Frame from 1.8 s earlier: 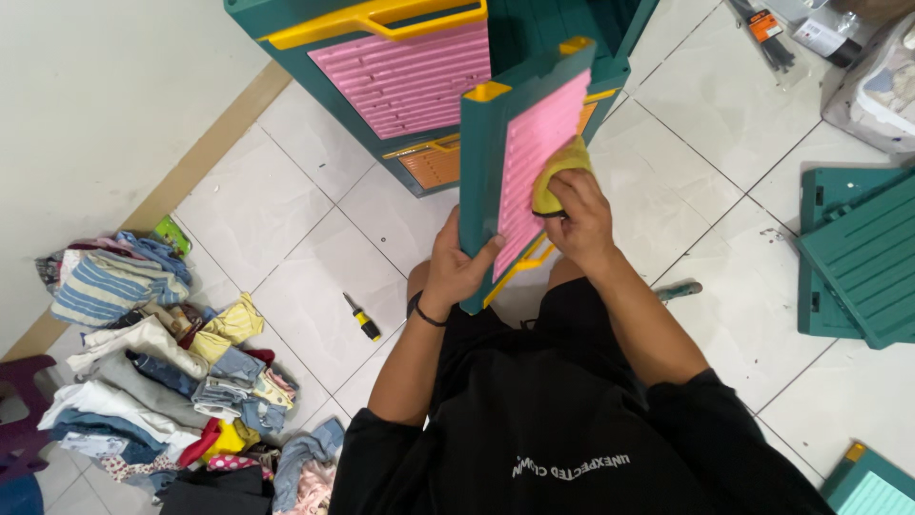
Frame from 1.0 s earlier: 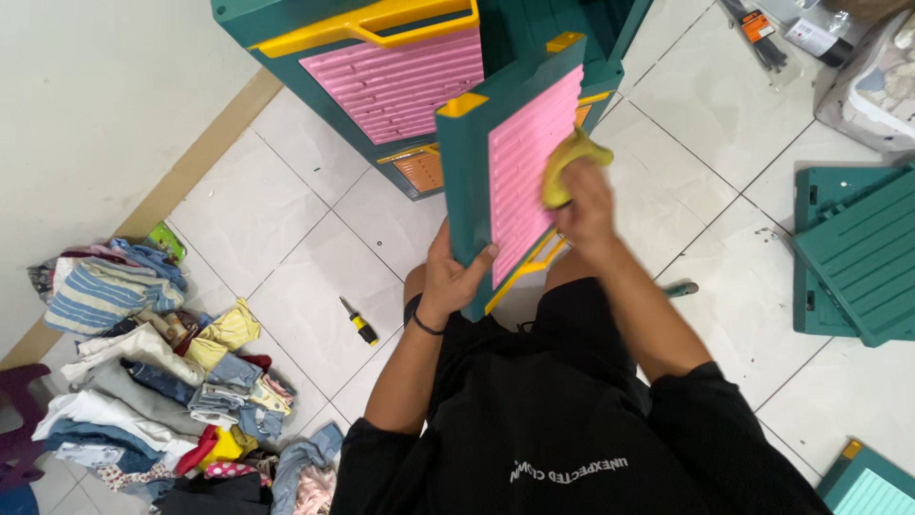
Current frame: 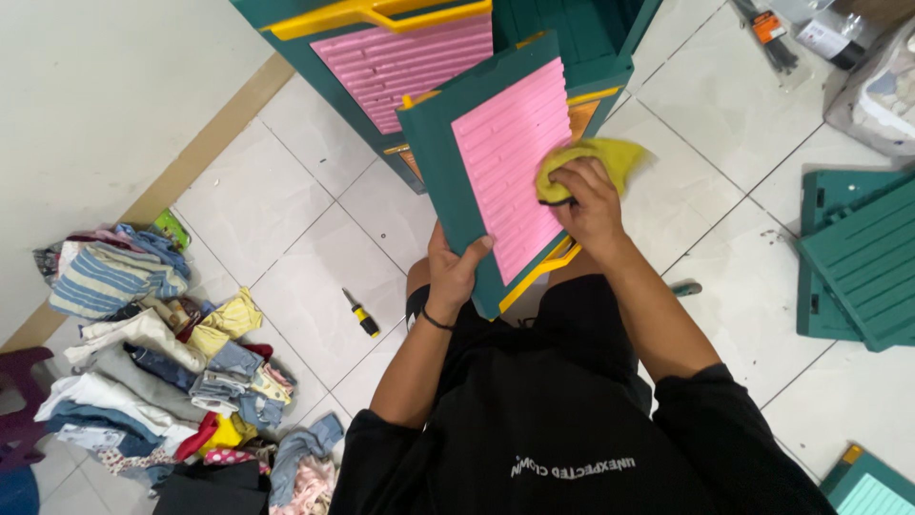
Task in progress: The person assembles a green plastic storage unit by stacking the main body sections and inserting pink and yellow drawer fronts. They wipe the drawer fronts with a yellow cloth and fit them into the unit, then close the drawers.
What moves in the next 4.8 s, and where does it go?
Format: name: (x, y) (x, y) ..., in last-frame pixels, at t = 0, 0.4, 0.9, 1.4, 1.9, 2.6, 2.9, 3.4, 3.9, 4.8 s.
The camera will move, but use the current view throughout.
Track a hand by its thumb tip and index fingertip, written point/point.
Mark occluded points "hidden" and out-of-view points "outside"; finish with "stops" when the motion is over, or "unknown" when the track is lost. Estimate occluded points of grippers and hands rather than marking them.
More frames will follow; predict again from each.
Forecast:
pink and green door panel with yellow handle: (503, 172) (512, 165) (546, 180) (554, 169) (568, 173) (564, 159) (554, 158) (562, 157) (560, 152) (566, 144)
yellow and grey cloth: (589, 164) (574, 191) (533, 300) (633, 182) (639, 202) (627, 215) (591, 197) (601, 202) (591, 215) (597, 207)
left hand: (489, 239)/(477, 210) (485, 238)/(473, 207) (470, 197)/(460, 179) (498, 227)/(487, 227) (513, 232)/(499, 236) (514, 227)/(501, 230) (513, 226)/(501, 227) (517, 226)/(506, 229) stops
right hand: (550, 194)/(554, 176) (530, 222)/(526, 210) (635, 191)/(616, 190) (637, 195)/(635, 180) (571, 227)/(561, 210) (567, 233)/(549, 216) (589, 225)/(575, 202) (579, 239)/(567, 212) (562, 250)/(546, 228) (585, 235)/(577, 214)

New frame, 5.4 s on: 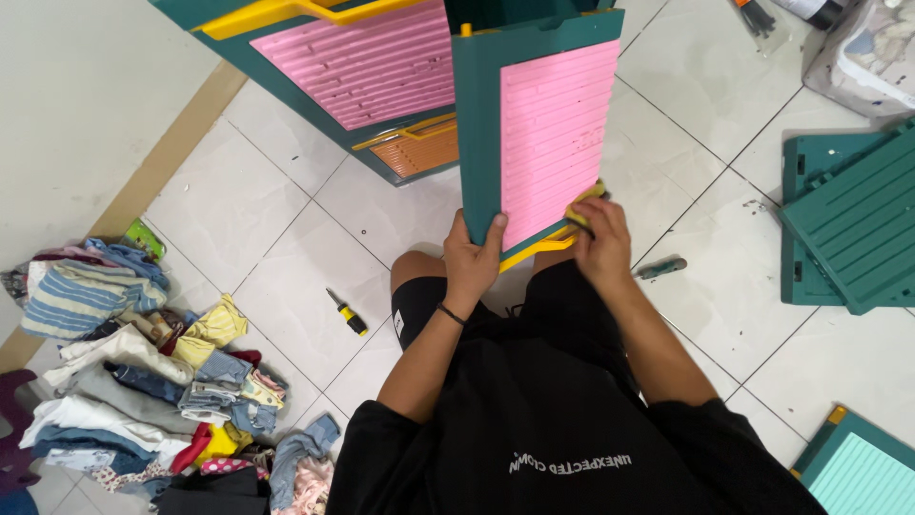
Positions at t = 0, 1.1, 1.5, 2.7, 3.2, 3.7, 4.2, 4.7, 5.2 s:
pink and green door panel with yellow handle: (540, 140) (572, 194) (548, 227) (556, 92) (556, 59) (558, 54) (551, 53) (541, 45) (535, 39)
yellow and grey cloth: (586, 203) (597, 225) stops
left hand: (504, 217)/(495, 221) (517, 240)/(495, 221) (544, 258)/(531, 234) (504, 156)/(484, 124) (497, 120)/(474, 89) (489, 107)/(463, 82) (487, 99)/(463, 73) (485, 95)/(460, 66) (481, 97)/(456, 71)
right hand: (580, 230)/(570, 209) (650, 206)/(700, 158) (555, 241)/(555, 206) (624, 72)/(628, 44) (630, 27)/outside (622, 21)/outside (595, 104)/(601, 67) (595, 84)/(603, 61) (592, 81)/(597, 54)

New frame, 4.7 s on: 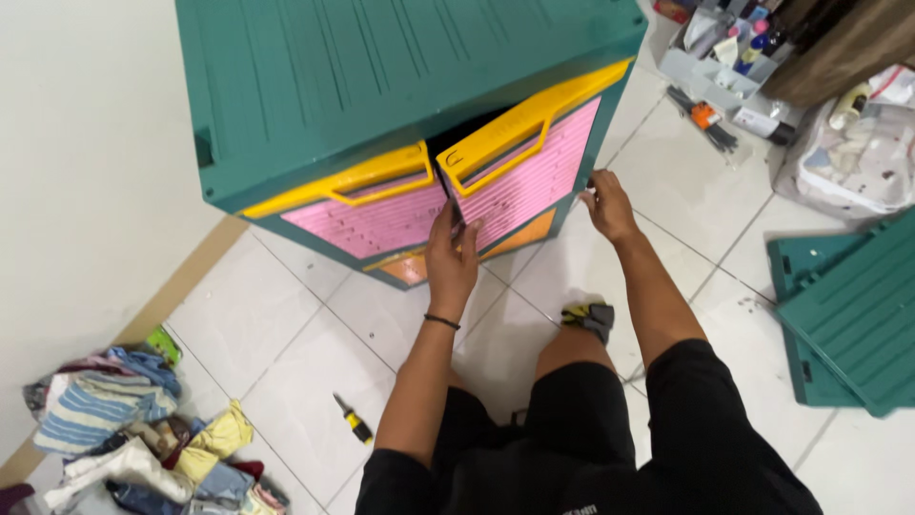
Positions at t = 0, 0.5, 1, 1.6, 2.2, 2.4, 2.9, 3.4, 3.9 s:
pink and green door panel with yellow handle: (526, 169) (520, 164) (448, 196) (374, 237) (370, 233) (379, 206) (377, 219) (383, 219) (355, 237)
green plastic storage cabinet: (415, 122) (415, 122) (373, 133) (364, 159) (353, 149) (352, 136) (341, 149) (352, 152) (334, 163)
left hand: (478, 221)/(455, 198) (475, 223)/(451, 203) (516, 226)/(494, 198) (401, 275)/(404, 260) (466, 264)/(469, 264) (478, 254)/(483, 254) (464, 249)/(466, 249) (457, 257)/(448, 254) (435, 271)/(426, 269)
right hand: (580, 191)/(585, 172) (577, 188)/(578, 166) (547, 225)/(547, 200) (504, 263)/(505, 242) (507, 257)/(506, 246) (504, 264)/(507, 252) (506, 254)/(506, 240) (514, 248)/(516, 223) (485, 259)/(483, 242)

